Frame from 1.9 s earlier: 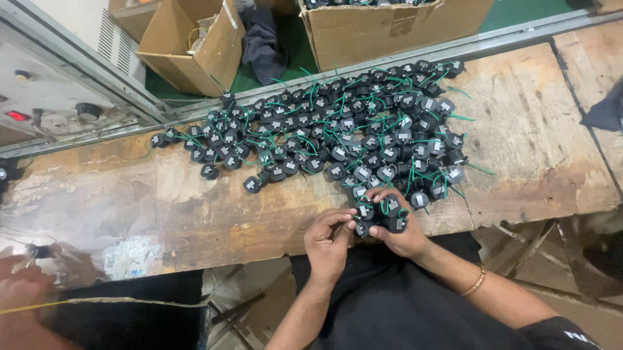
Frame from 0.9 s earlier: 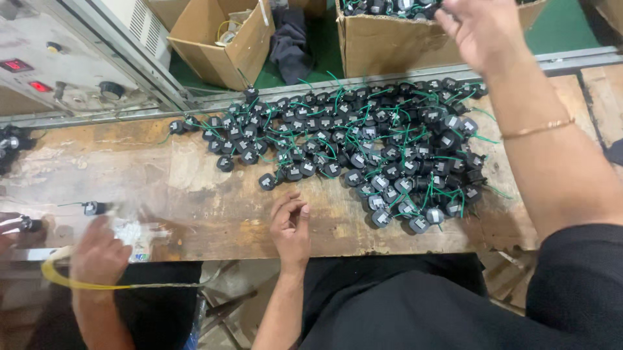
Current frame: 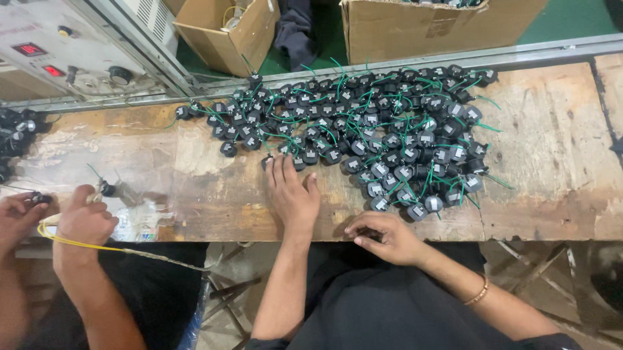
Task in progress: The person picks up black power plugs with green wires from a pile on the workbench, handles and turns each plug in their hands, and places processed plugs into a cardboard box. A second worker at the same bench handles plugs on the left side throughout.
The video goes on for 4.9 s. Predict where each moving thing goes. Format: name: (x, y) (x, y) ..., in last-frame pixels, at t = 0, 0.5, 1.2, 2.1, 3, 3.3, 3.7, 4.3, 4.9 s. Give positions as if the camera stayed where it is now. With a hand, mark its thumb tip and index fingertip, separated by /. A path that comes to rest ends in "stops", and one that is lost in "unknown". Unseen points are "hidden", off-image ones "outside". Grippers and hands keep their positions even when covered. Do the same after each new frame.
black plug with green wire: (298, 185) (307, 200) (360, 234) (368, 231) hidden hidden hidden hidden hidden
black plug with green wire: (297, 160) (297, 160) (297, 160) (357, 225) (361, 235) (370, 230) (377, 228) hidden hidden
black plug with green wire: (269, 163) (289, 183) (289, 183) (289, 183) (289, 183) (289, 183) (325, 215) (360, 240) (385, 239)
left hand: (310, 176)/(287, 158) (303, 201)/(297, 198) (364, 234)/(351, 221) (342, 217)/(353, 210) (363, 225)/(350, 226) (294, 188)/(275, 178) (323, 209)/(320, 202) (360, 234)/(351, 230) (313, 172)/(301, 164)
right hand: (356, 240)/(351, 232) (360, 239)/(353, 209) (360, 240)/(359, 220) (359, 245)/(358, 205) (359, 244)/(358, 225) (361, 242)/(357, 220) (362, 240)/(357, 217) (356, 255)/(356, 231) (362, 253)/(372, 238)

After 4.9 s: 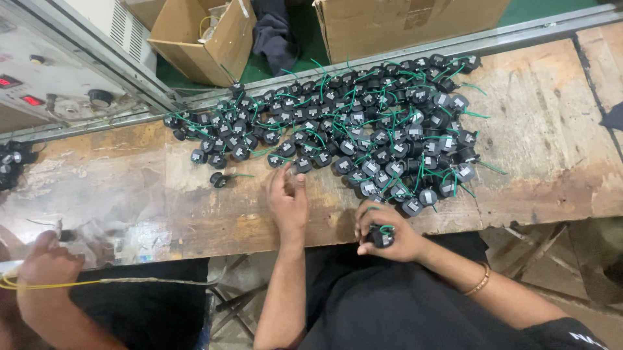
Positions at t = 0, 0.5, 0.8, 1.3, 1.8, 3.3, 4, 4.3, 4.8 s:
black plug with green wire: (382, 236) (387, 232) (382, 238) (382, 244) (390, 220) (397, 218) hidden hidden hidden
black plug with green wire: (295, 170) (322, 190) (360, 235) (359, 241) (373, 212) (382, 208) (386, 200) (382, 202) (380, 213)
black plug with green wire: (322, 159) (322, 159) (322, 159) (322, 159) (322, 159) (318, 163) (353, 221) (358, 227) (355, 232)
left hand: (304, 175)/(291, 169) (323, 192)/(304, 173) (359, 220)/(356, 215) (360, 230)/(344, 225) (289, 174)/(292, 162) (325, 166)/(320, 158) (345, 202)/(347, 198) (345, 212)/(348, 208) (356, 227)/(345, 221)
right hand: (359, 253)/(368, 236) (360, 245)/(359, 218) (356, 251)/(355, 224) (359, 251)/(356, 227) (379, 238)/(360, 210) (377, 232)/(369, 205) (375, 231)/(370, 194) (370, 234)/(368, 200) (363, 236)/(366, 207)

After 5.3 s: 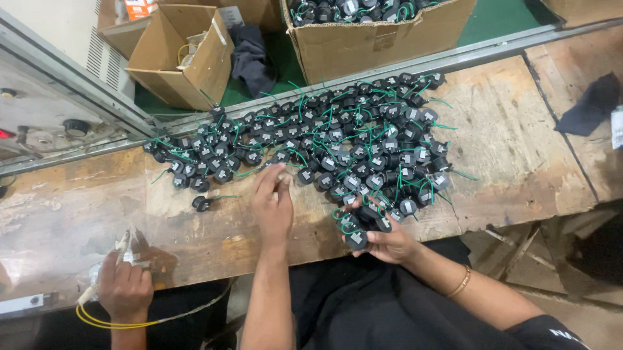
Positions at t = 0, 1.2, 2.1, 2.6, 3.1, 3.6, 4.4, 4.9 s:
black plug with green wire: (369, 213) (355, 219) hidden hidden hidden hidden hidden hidden
black plug with green wire: (280, 158) (343, 236) hidden hidden hidden hidden hidden hidden
black plug with green wire: hidden hidden (310, 177) (310, 177) (310, 177) (315, 195) (344, 236) (343, 242)
left hand: (286, 179)/(282, 167) (347, 236)/(337, 236) (290, 213)/(286, 206) (291, 217)/(290, 211) (294, 210)/(290, 204) (312, 193)/(303, 188) (345, 224)/(341, 216) (350, 230)/(334, 227)
right hand: (367, 238)/(354, 206) (343, 250)/(345, 205) (431, 60)/(426, 31) unknown

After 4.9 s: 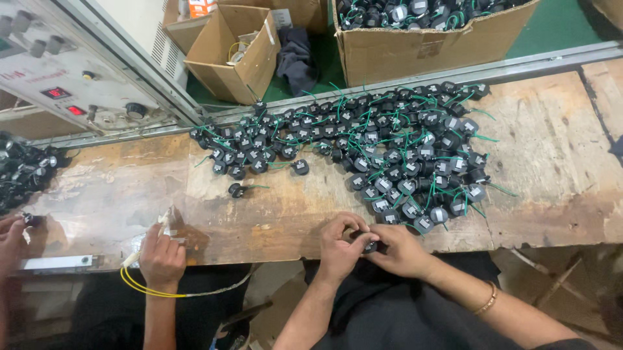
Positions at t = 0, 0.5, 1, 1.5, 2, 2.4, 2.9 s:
black plug with green wire: (369, 245) (382, 232) (372, 247) (371, 250) stops
cluster of black plugs with green wires: (248, 161) (248, 161) (248, 161) (285, 179) (340, 199) stops
handful of black plugs with green wires: hidden hidden (209, 137) (209, 137) (209, 137) (207, 138) (263, 159)
left hand: (377, 234)/(361, 229) (373, 236)/(371, 228) (262, 185)/(254, 185) (283, 184)/(265, 168) (358, 207)/(338, 178) (217, 133)/(191, 129) (270, 149)/(261, 140)
right hand: (366, 255)/(366, 238) (368, 238)/(371, 229) (362, 256)/(358, 234) (364, 255)/(353, 246) stops

